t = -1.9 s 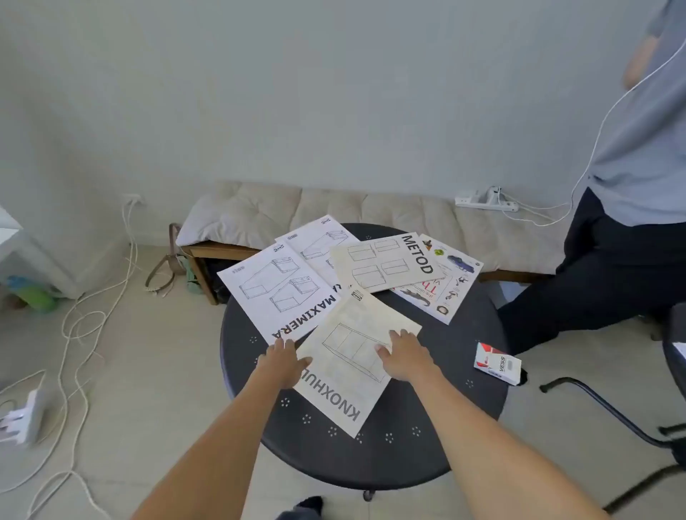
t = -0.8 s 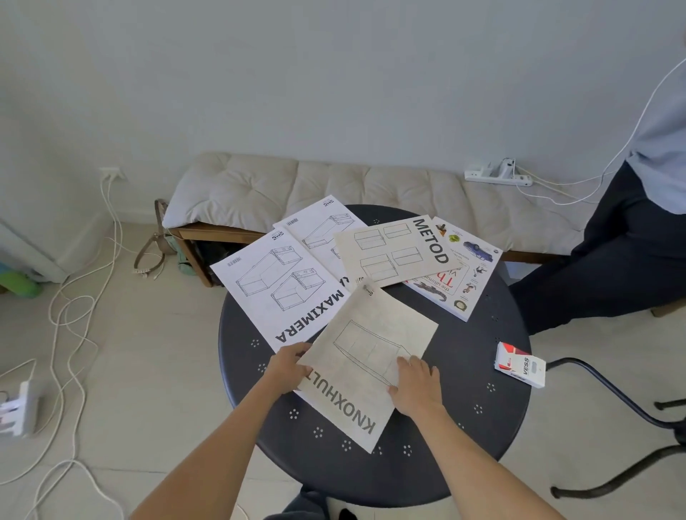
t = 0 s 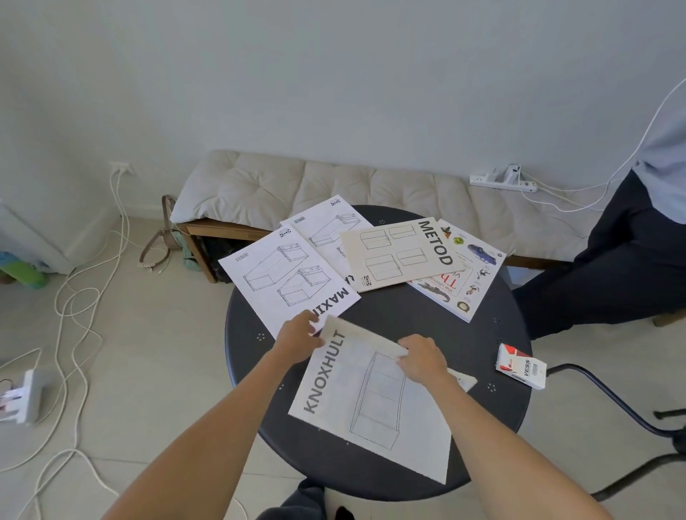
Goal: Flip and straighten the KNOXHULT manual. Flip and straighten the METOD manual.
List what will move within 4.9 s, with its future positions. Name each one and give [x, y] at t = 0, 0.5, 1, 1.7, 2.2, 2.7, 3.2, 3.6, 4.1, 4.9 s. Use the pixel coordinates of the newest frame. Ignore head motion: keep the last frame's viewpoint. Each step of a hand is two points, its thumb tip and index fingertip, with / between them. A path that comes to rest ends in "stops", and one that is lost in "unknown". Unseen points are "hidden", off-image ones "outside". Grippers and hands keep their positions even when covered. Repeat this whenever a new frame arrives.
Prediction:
METOD manual: [402, 254] [402, 254] [402, 254] [402, 254] [402, 254] [402, 254] [403, 259] [410, 263] [395, 310] [375, 393]
left hand: [322, 342]/[317, 326] [347, 375]/[335, 378] [338, 383]/[329, 371] [351, 394]/[333, 353] [343, 281]/[328, 263] [354, 241]/[345, 232] [366, 240]/[358, 233] [373, 240]/[373, 245] [361, 302]/[365, 299] [329, 393]/[328, 390]
right hand: [402, 355]/[399, 347] [425, 385]/[420, 384] [411, 397]/[411, 387] [414, 399]/[432, 388] [415, 307]/[420, 316] [396, 283]/[395, 291] [395, 283]/[399, 283] [422, 290]/[428, 277] [434, 338]/[433, 324] [428, 399]/[424, 391]

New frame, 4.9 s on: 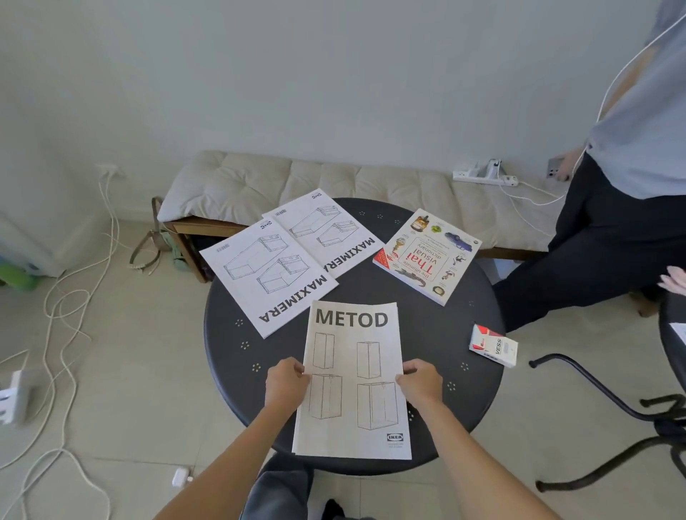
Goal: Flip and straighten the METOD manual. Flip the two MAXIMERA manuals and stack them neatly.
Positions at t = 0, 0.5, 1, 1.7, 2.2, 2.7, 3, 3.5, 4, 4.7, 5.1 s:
MAXIMERA manual: [268, 274] [268, 274] [268, 274] [269, 276] [266, 260] [299, 270] [338, 303] [361, 341] [352, 371] stops
left hand: [304, 374]/[304, 372] [302, 366]/[298, 367] [234, 281]/[227, 283] [213, 255]/[208, 258] [202, 239]/[205, 237] [236, 276]/[234, 268] [280, 319]/[274, 309] [293, 360]/[295, 349] [308, 359]/[312, 361] [309, 376]/[302, 376] [306, 372]/[298, 371]
right hand: [400, 378]/[397, 370] [409, 375]/[410, 374] [343, 297]/[350, 294] [326, 285]/[329, 281] [320, 259]/[324, 261] [336, 295]/[340, 291] [371, 326]/[377, 320] [389, 359]/[391, 345] [393, 355]/[390, 345] [398, 380]/[404, 379] [391, 371]/[406, 376]

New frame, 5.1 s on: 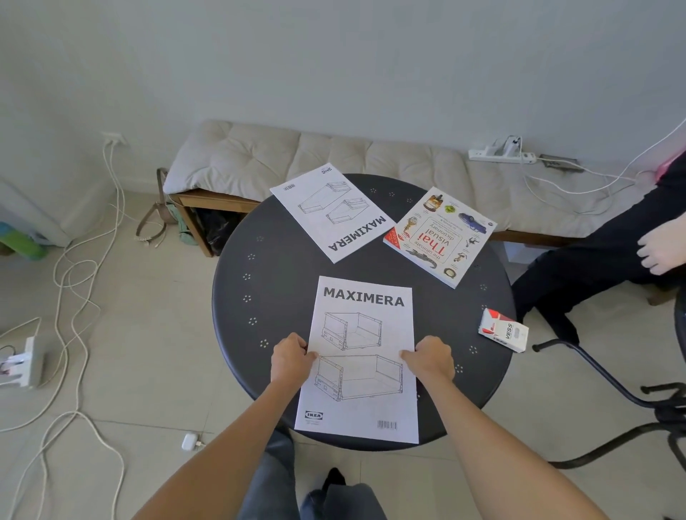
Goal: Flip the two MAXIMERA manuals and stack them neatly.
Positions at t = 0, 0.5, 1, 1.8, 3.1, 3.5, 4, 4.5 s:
MAXIMERA manual: [360, 354] [369, 381] stops
MAXIMERA manual: [332, 211] [332, 211] [331, 214] [329, 217] [369, 336] [365, 361] [361, 357] [361, 352]
left hand: [314, 350]/[306, 348] [292, 252]/[290, 261] [297, 220]/[294, 231] [295, 226]/[293, 223] [297, 306]/[285, 300] [305, 330]/[305, 329] [312, 339]/[317, 339] [319, 350]/[318, 348]
right hand: [399, 351]/[414, 357] [381, 257]/[390, 254] [371, 221]/[379, 214] [358, 231]/[362, 226] [421, 321]/[415, 313] [415, 322]/[414, 316] [411, 305]/[431, 311] [404, 343]/[415, 338]

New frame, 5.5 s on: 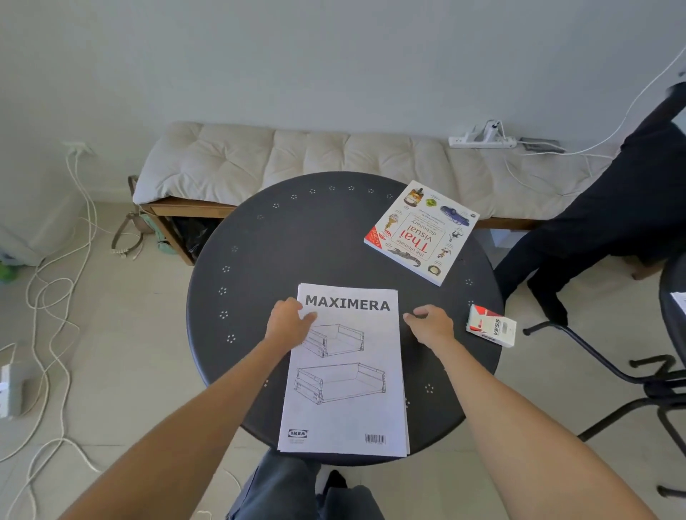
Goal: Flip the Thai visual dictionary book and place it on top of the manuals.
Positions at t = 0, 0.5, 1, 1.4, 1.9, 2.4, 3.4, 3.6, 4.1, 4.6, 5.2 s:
Thai visual dictionary book: [422, 232] [422, 232] [421, 229] [409, 235] [372, 257] [329, 311] [353, 354] [345, 361] [343, 363] [345, 364] [349, 340]
left hand: [315, 311]/[300, 307] [356, 231]/[352, 236] [382, 227]/[378, 235] [360, 232]/[358, 233] [345, 271]/[338, 263] [272, 313]/[279, 297] [312, 342]/[304, 326] [310, 341]/[301, 327] [310, 346]/[283, 342] [315, 354]/[302, 360] [310, 331]/[299, 332]
right hand: [407, 314]/[414, 316] [442, 265]/[443, 273] [442, 259]/[443, 262] [425, 263]/[424, 262] [376, 288]/[377, 282] [406, 301]/[394, 310] [409, 376]/[405, 373] [395, 400]/[400, 402] [386, 371]/[399, 383] [374, 370]/[382, 372] [381, 349]/[384, 340]

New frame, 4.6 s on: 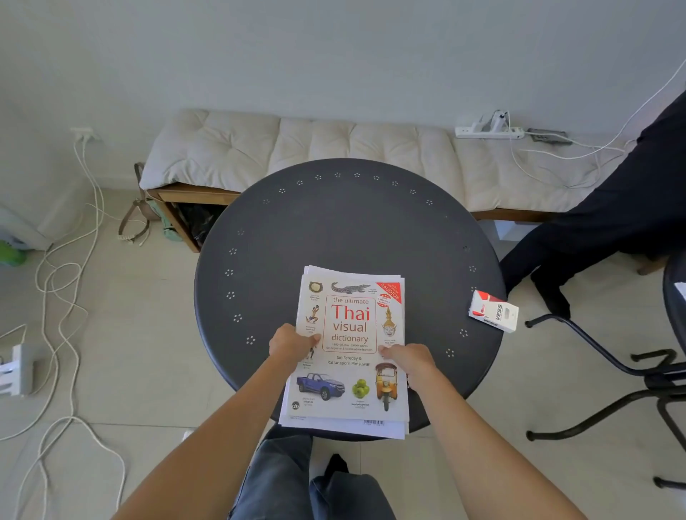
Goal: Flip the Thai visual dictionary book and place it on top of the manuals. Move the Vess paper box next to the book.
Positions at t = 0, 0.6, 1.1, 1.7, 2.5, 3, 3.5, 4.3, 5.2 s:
MAXIMERA manual: hidden hidden hidden [329, 241] [332, 244] [307, 229] [289, 230] [296, 212] [294, 211]
Thai visual dictionary book: [348, 345] [353, 321] [342, 259] [326, 268] [328, 270] [305, 239] [287, 233] [295, 217] [294, 216]
left hand: [319, 334]/[307, 340] [315, 311]/[304, 312] [300, 264]/[288, 252] [278, 276]/[270, 254] [275, 287]/[275, 267] [264, 250]/[260, 249] [257, 236]/[251, 241] [263, 219]/[255, 222] [368, 300]/[361, 275]
right hand: [377, 351]/[385, 353] [384, 330]/[387, 321] [374, 279]/[384, 257] [362, 285]/[372, 260] [367, 298]/[370, 277] [345, 255]/[347, 247] [322, 240]/[325, 241] [325, 225]/[334, 230] [484, 320]/[495, 285]

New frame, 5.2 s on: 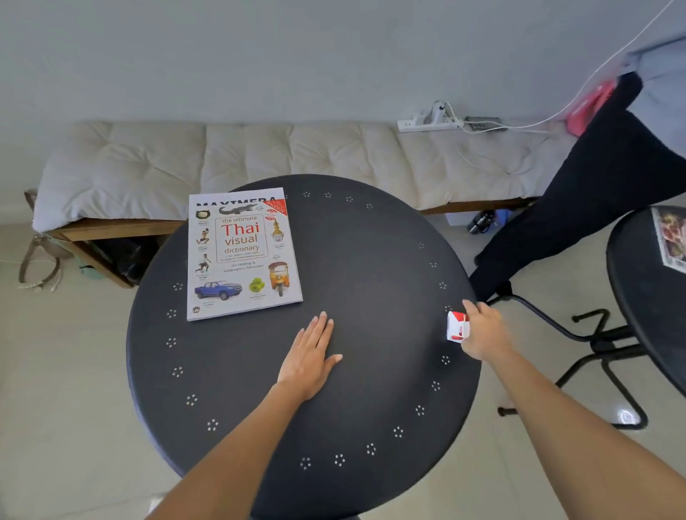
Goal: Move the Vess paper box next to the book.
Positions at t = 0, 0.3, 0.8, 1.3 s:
red and white Vess box: [465, 328] [468, 330] [426, 308] [336, 253]
left hand: [343, 348]/[330, 315] [339, 354]/[328, 317] [334, 349]/[325, 317] [289, 343]/[281, 310]
right hand: [464, 342]/[468, 301] [479, 353]/[479, 314] [424, 328]/[442, 305] [327, 266]/[347, 260]

